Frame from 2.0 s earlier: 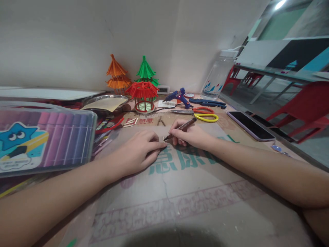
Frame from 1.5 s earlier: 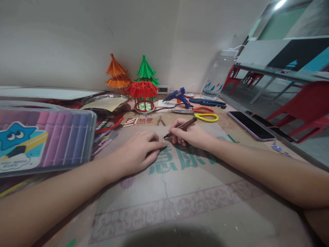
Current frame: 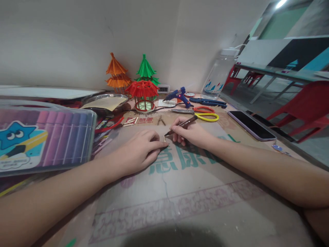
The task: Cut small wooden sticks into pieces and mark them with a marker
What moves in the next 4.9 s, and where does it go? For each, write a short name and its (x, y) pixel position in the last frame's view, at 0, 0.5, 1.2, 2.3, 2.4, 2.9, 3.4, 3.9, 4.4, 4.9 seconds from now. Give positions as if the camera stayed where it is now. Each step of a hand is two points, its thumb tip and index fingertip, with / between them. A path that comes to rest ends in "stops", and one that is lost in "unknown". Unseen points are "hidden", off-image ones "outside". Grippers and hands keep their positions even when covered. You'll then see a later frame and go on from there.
left hand: (159, 150)/(169, 148) (160, 150)/(170, 147) (160, 150)/(170, 147) (160, 150)/(171, 147) (160, 150)/(171, 147) (160, 150)/(171, 147) (160, 150)/(171, 147) (160, 150)/(172, 147) (160, 150)/(171, 147) (159, 148)/(168, 140)

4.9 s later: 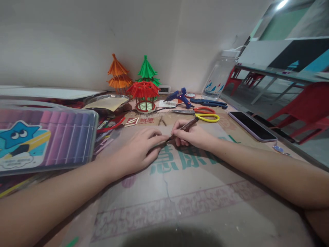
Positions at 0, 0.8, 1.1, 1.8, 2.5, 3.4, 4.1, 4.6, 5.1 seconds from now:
left hand: (160, 148)/(169, 140) (162, 148)/(169, 140) (162, 148)/(169, 139) (161, 148)/(169, 140) (161, 149)/(167, 140) (161, 148)/(167, 140) (161, 148)/(167, 138) (162, 150)/(172, 148) (162, 150)/(170, 149)

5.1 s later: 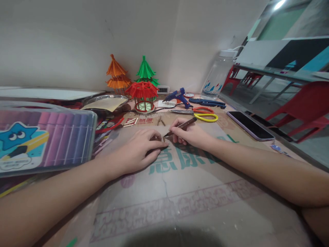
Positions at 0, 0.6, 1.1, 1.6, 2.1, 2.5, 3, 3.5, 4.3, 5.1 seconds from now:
left hand: (160, 150)/(169, 149) (159, 150)/(168, 148) (159, 147)/(165, 140) (159, 147)/(164, 142) (158, 147)/(165, 143) (158, 147)/(165, 142) (158, 148)/(167, 139) (158, 148)/(166, 140) stops

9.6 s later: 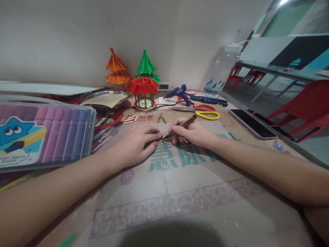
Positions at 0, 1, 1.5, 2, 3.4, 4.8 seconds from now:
brown marker pen: (180, 128) (180, 128) (180, 128) (180, 129) (180, 129) (186, 121)
right hand: (169, 128)/(171, 133) (169, 129)/(170, 132) (169, 129)/(170, 133) (169, 130)/(171, 134) (169, 131)/(171, 135) (176, 119)/(177, 125)

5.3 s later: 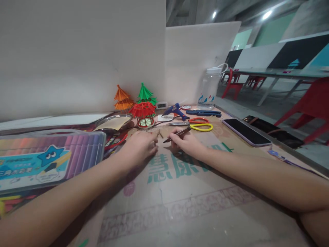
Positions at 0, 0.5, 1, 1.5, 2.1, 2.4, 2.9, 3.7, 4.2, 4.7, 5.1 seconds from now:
short pale wooden stick piece: hidden hidden (138, 135) (159, 152) stops
left hand: (157, 145)/(156, 146) (139, 136)/(145, 131) (141, 136)/(141, 134) (159, 158)/(159, 148) (156, 159)/(164, 158) (156, 160)/(164, 158) (155, 160)/(164, 157) (155, 160)/(163, 157) (156, 160)/(163, 158) stops
right hand: (169, 135)/(171, 139) (167, 137)/(169, 141) (167, 137)/(169, 141) (168, 136)/(166, 139) (166, 142)/(164, 141) (165, 144)/(167, 144) (164, 143)/(166, 144) (164, 143)/(166, 144) (164, 144)/(167, 145) (164, 142)/(167, 142) (164, 147)/(167, 147)

